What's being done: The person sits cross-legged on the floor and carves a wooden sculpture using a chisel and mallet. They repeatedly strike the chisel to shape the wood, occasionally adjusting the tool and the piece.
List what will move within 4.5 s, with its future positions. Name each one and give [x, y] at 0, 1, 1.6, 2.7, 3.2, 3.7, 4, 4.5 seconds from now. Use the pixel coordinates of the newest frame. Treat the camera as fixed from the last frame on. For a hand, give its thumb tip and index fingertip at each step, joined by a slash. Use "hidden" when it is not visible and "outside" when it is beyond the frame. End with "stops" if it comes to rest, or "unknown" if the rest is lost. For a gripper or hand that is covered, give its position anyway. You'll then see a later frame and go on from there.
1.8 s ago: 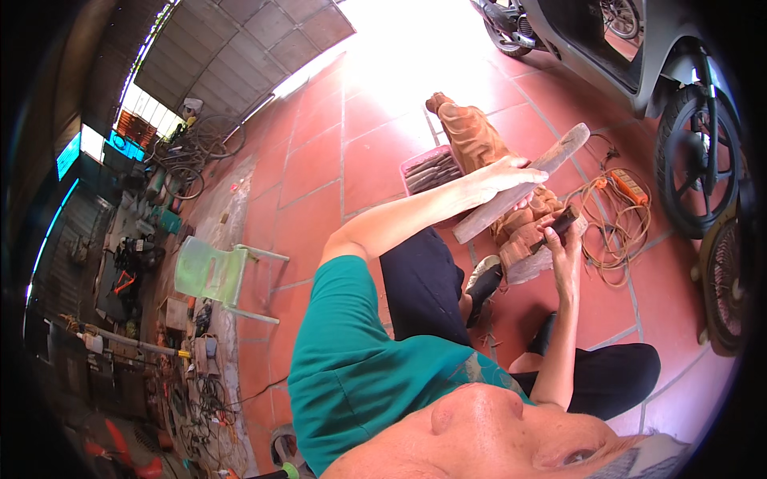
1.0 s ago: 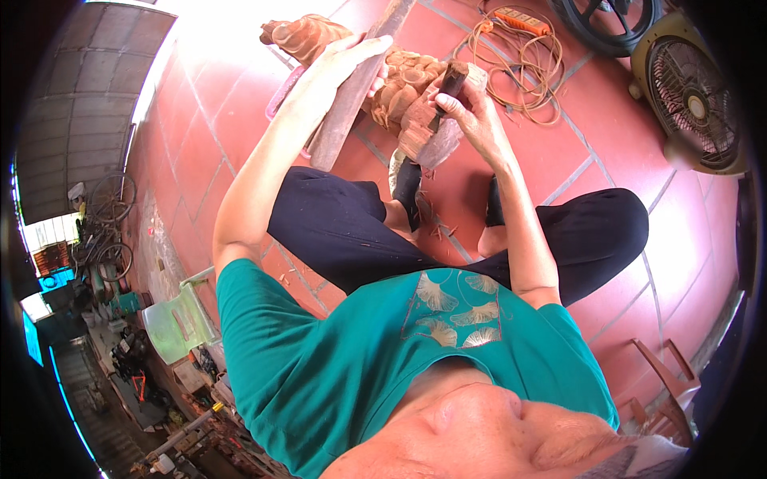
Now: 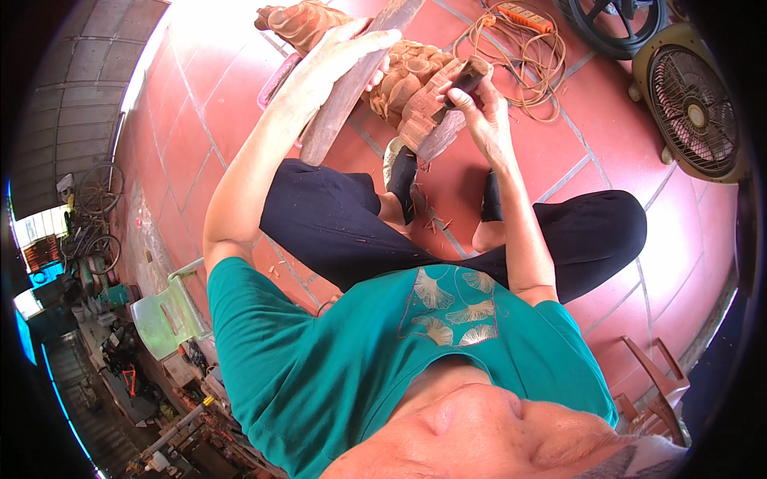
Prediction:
flat wooden mallet bar: [357, 72] [366, 68] [395, 70] [327, 55] [338, 45] [355, 59] [357, 66] [351, 70]
dark-handled chisel: [459, 90] [455, 81] [440, 91] [445, 81] [443, 80] [454, 82] [456, 80] [441, 78]
left hand: [397, 36]/[393, 41] [407, 45]/[403, 33] [421, 85]/[425, 23] [418, 11]/outside [410, 9]/outside [404, 41]/[399, 2] [409, 41]/[400, 1] [406, 41]/outside
right hand: [452, 88]/[451, 78] [447, 78]/[445, 74] [431, 81]/[435, 74] [438, 76]/[437, 72] [430, 78]/[434, 75] [452, 68]/[448, 67] [453, 68]/[450, 65] [431, 78]/[435, 70]

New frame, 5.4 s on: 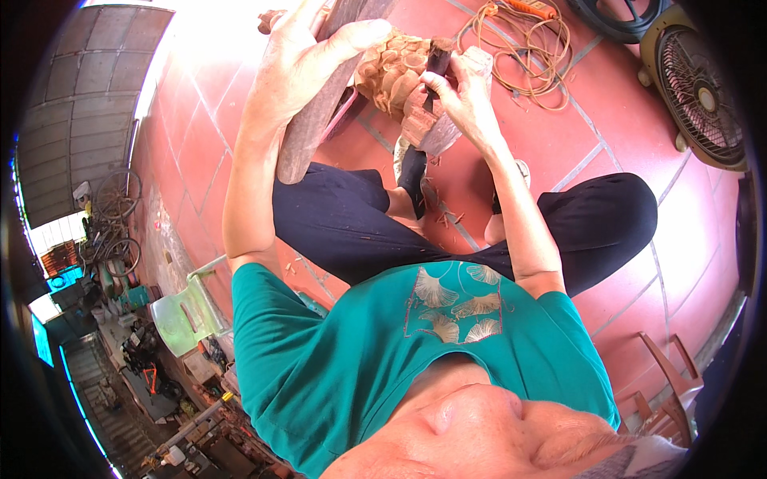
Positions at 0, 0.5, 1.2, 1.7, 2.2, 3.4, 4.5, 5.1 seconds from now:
flat wooden mallet bar: [330, 72] [385, 80] [308, 67] [340, 68] [382, 74] [330, 84] [323, 87] [339, 82]
dark-handled chisel: [434, 74] [433, 76] [426, 72] [436, 71] [442, 74] [456, 105] [441, 69] [447, 71]
left hand: [379, 26]/outside [404, 85]/[401, 24] [375, 25]/[366, 2] [394, 45]/[386, 6] [409, 74]/[400, 20] [365, 30]/outside [358, 21]/outside [376, 29]/outside
right hand: [422, 76]/[428, 61] [419, 74]/[432, 64] [412, 77]/[423, 61] [429, 66]/[431, 65] [436, 66]/[436, 65] [438, 116]/[446, 101] [425, 81]/[430, 64] [442, 68]/[441, 49]

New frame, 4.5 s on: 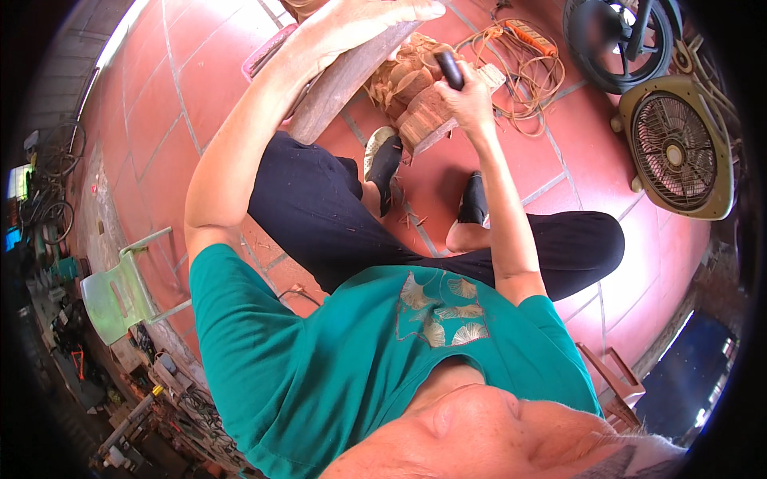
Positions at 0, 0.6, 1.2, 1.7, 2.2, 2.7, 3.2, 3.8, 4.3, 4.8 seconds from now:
flat wooden mallet bar: [360, 56] [372, 57] [380, 59] [392, 60] [402, 62] [403, 60] [386, 45] [404, 60] [391, 57] [379, 53]
dark-handled chisel: [453, 75] [464, 80] [458, 82] [455, 77] [443, 77] [440, 78] [461, 76] [434, 74] [441, 68] [459, 75]
left hand: [441, 6]/outside [441, 20]/outside [447, 30]/outside [453, 39]/outside [438, 66]/[444, 12] [436, 64]/[444, 12] [443, 37]/outside [433, 68]/[436, 14] [428, 59]/[426, 6] [423, 39]/outside
right hand: [434, 82]/[443, 67] [462, 75]/[463, 58] [446, 86]/[449, 60] [442, 83]/[445, 58] [426, 84]/[429, 61] [430, 80]/[432, 60] [451, 75]/[454, 58] [424, 77]/[424, 58] [429, 73]/[431, 56] [448, 80]/[450, 62]

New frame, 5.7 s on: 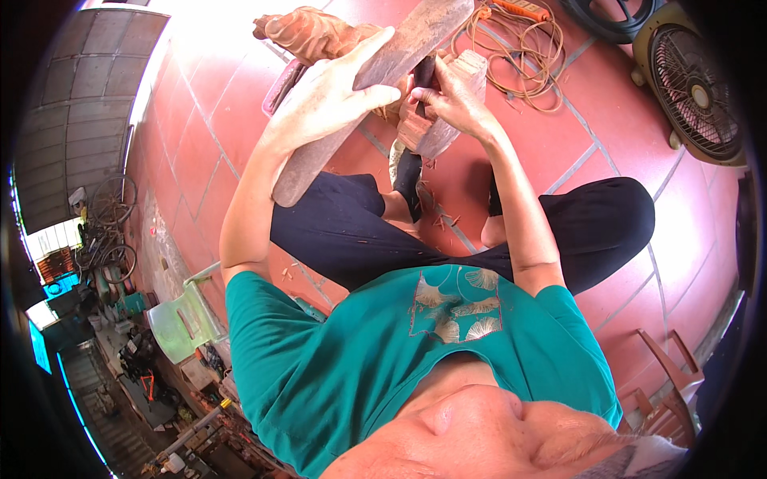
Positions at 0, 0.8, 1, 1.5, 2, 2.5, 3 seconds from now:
flat wooden mallet bar: [364, 89] [328, 80] [305, 107] [331, 136] [357, 144] [328, 182] [333, 177]
dark-handled chisel: [422, 81] [440, 68] [426, 72] [406, 83] [393, 98] [378, 117] [393, 88]
left hand: [394, 88]/[383, 28] [358, 60]/[341, 21] [310, 84]/[317, 68] [348, 147]/[339, 134] [384, 165]/[355, 132] [358, 189]/[338, 177] [358, 180]/[344, 169]
right hand: [412, 91]/[407, 71] [429, 70]/[430, 55] [415, 82]/[413, 65] [401, 99]/[393, 76] [399, 119]/[378, 99] [400, 133]/[382, 119] [396, 106]/[383, 90]

